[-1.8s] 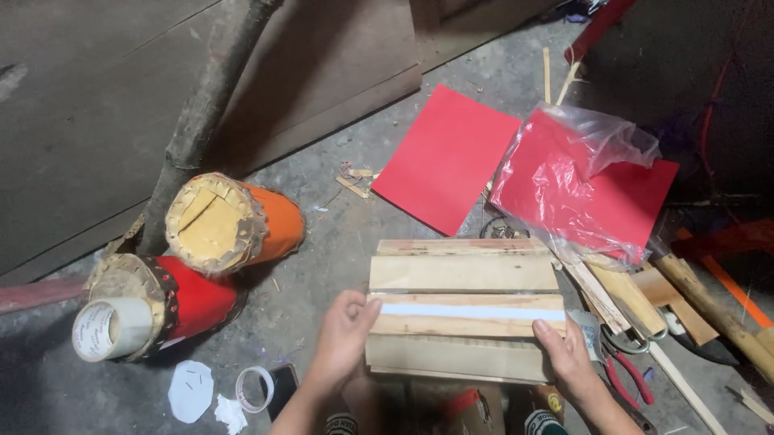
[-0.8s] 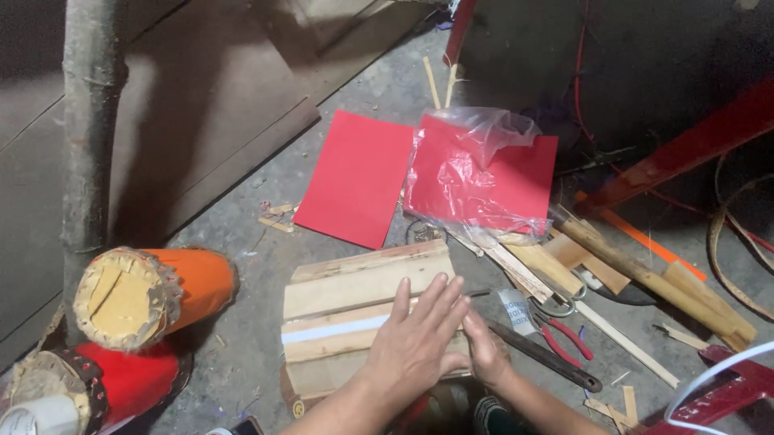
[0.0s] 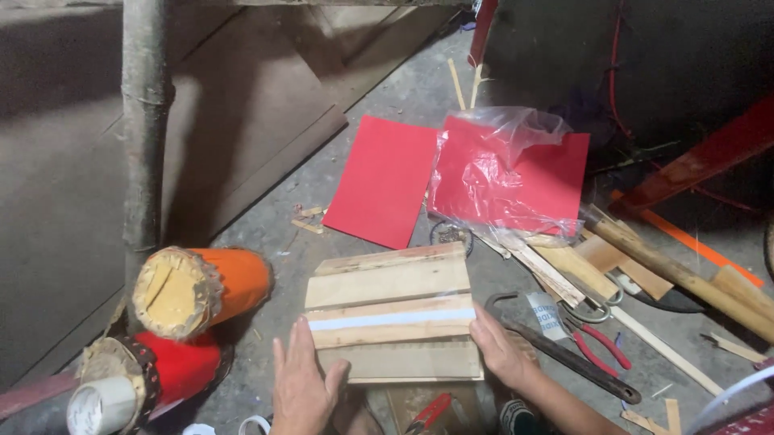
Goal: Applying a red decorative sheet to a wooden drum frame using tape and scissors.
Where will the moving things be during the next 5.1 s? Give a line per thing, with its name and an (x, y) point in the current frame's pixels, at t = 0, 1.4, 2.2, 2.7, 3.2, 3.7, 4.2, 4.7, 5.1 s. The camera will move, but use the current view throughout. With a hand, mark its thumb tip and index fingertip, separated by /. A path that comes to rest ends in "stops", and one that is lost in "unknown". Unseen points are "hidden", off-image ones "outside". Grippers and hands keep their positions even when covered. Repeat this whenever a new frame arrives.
white tape backing strip: (391, 319) (369, 320) (370, 319) (377, 317) (383, 318) (370, 321) stops
left hand: (346, 361)/(303, 318) (467, 315)/(456, 315) (472, 313)/(456, 313) (472, 320)/(477, 312) (475, 310)/(479, 321) (472, 317)/(456, 317) (472, 310)/(462, 319) (471, 309)/(463, 314) (476, 307)/(464, 310)
right hand: (469, 320)/(445, 295) (456, 351)/(447, 321) (454, 352)/(447, 321) (460, 352)/(451, 327) (457, 355)/(450, 338) (455, 352)/(450, 324) (455, 355)/(452, 326) (460, 352)/(463, 315) (457, 357)/(469, 323)

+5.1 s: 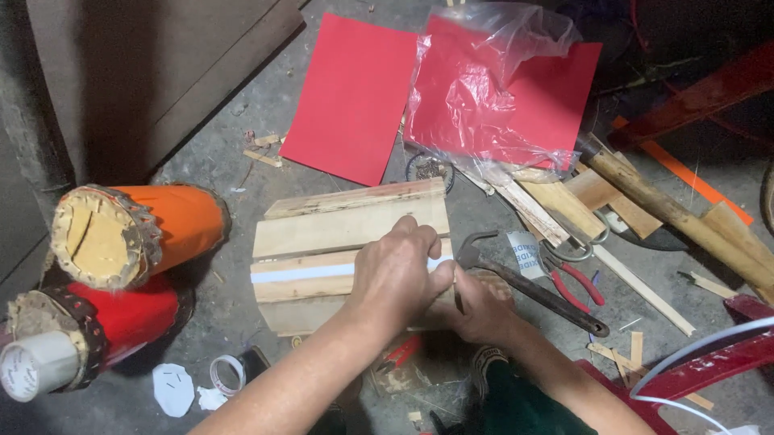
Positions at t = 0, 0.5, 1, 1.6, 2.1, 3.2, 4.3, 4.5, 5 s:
white tape backing strip: (329, 271) (329, 271) (333, 272) (339, 273) (337, 274) (328, 275) (170, 300) (223, 300) (223, 300)
left hand: (446, 259)/(432, 261) (445, 259)/(430, 262) (438, 256)/(429, 265) (431, 270)/(439, 270) (447, 274)/(437, 281) (438, 282)/(422, 278) (187, 344)/(180, 364) (201, 332)/(191, 329) (284, 167)/(286, 163)
right hand: (425, 305)/(440, 267) (421, 306)/(437, 264) (421, 307)/(435, 266) (426, 307)/(445, 286) (431, 307)/(434, 284) (427, 305)/(435, 266) (450, 297)/(444, 263) (490, 277)/(468, 241) (516, 219)/(506, 193)

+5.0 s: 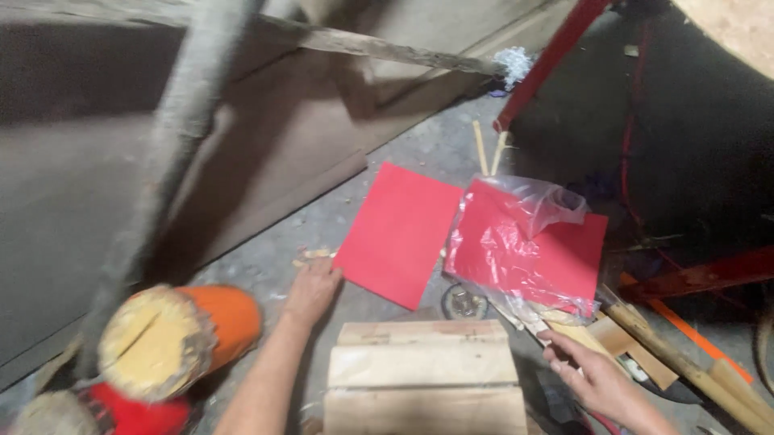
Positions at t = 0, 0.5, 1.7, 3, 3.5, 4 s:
red decorative sheet: (398, 234) (402, 231) (506, 374) (423, 340) (429, 351) (426, 323)
left hand: (331, 283)/(334, 280) (342, 264)/(342, 263) unknown
right hand: (555, 364)/(541, 336) (569, 378)/(558, 355) (678, 370)/(722, 290) (518, 384)/(527, 400) (534, 386)/(536, 403) (531, 360)/(555, 383)

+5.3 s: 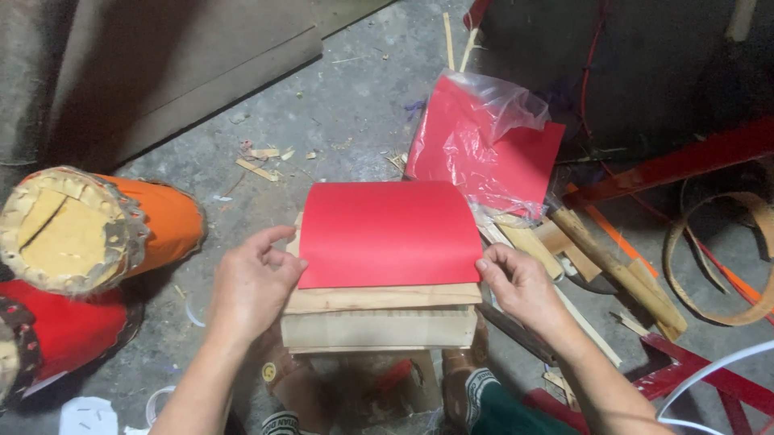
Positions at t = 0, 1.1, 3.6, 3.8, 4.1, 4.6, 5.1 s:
red decorative sheet: (388, 236) (389, 231) (413, 219) (371, 202) (404, 253) (395, 234) (406, 236)
right hand: (483, 261)/(483, 273) (477, 271)/(480, 284) (568, 264)/(527, 230) (592, 247)/(573, 231) (561, 253)/(538, 242) (497, 253)/(483, 243) (503, 242)/(492, 222)

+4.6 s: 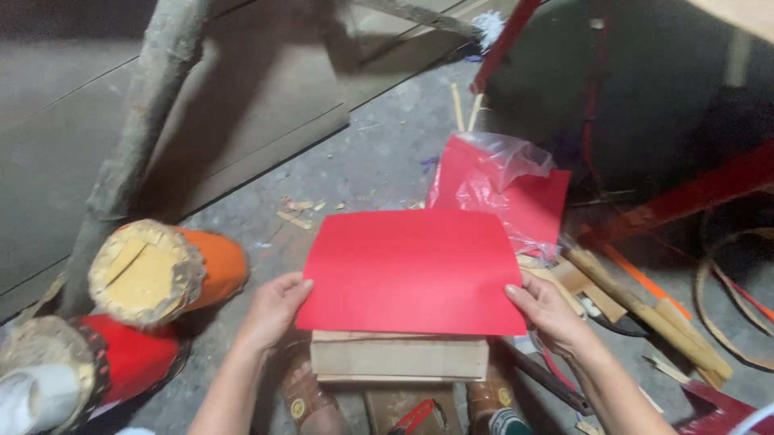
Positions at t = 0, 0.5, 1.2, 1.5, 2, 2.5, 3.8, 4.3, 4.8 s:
red decorative sheet: (412, 272) (422, 274) (424, 277) (429, 266) (427, 261) (426, 264) (423, 269) stops
left hand: (310, 284)/(318, 281) (316, 304)/(311, 307) (316, 299)/(313, 306) (318, 291)/(319, 300) (315, 282)/(316, 289) (311, 280)/(315, 288) (313, 294)/(316, 304) (311, 296)/(311, 313) (310, 295)/(310, 314)
right hand: (507, 289)/(494, 280) (513, 278)/(502, 261) (517, 285)/(507, 271) (523, 282)/(512, 264) (521, 267)/(509, 247) (519, 263)/(507, 249) (517, 273)/(507, 259) (519, 283)/(503, 269) (516, 283)/(501, 270)

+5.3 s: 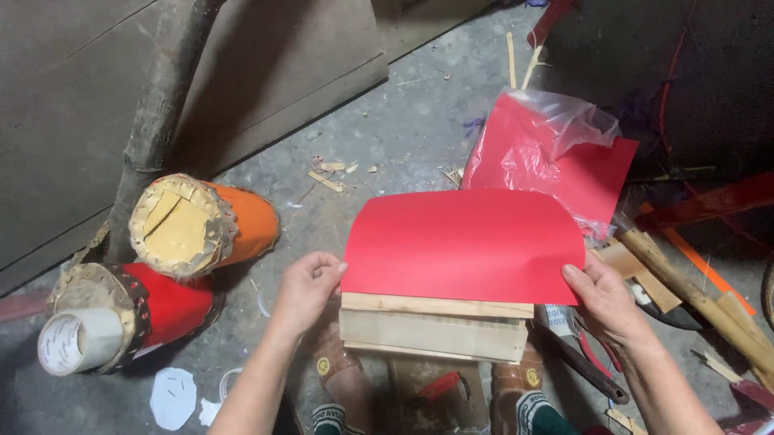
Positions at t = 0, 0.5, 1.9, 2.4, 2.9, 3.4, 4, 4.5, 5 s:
left hand: (344, 267)/(341, 274) (343, 269)/(365, 270) (352, 268)/(371, 273) (353, 281)/(367, 276) (326, 289)/(353, 275) (490, 354)/(477, 280) (385, 345)/(357, 283) (446, 347)/(439, 285) (439, 347)/(431, 282)
right hand: (565, 269)/(551, 249) (564, 270)/(548, 250) (550, 279)/(517, 285) (543, 286)/(519, 290) (543, 300)/(521, 297) (538, 303)/(523, 295) (549, 297)/(524, 290) (475, 285)/(460, 269) (593, 269)/(594, 226)

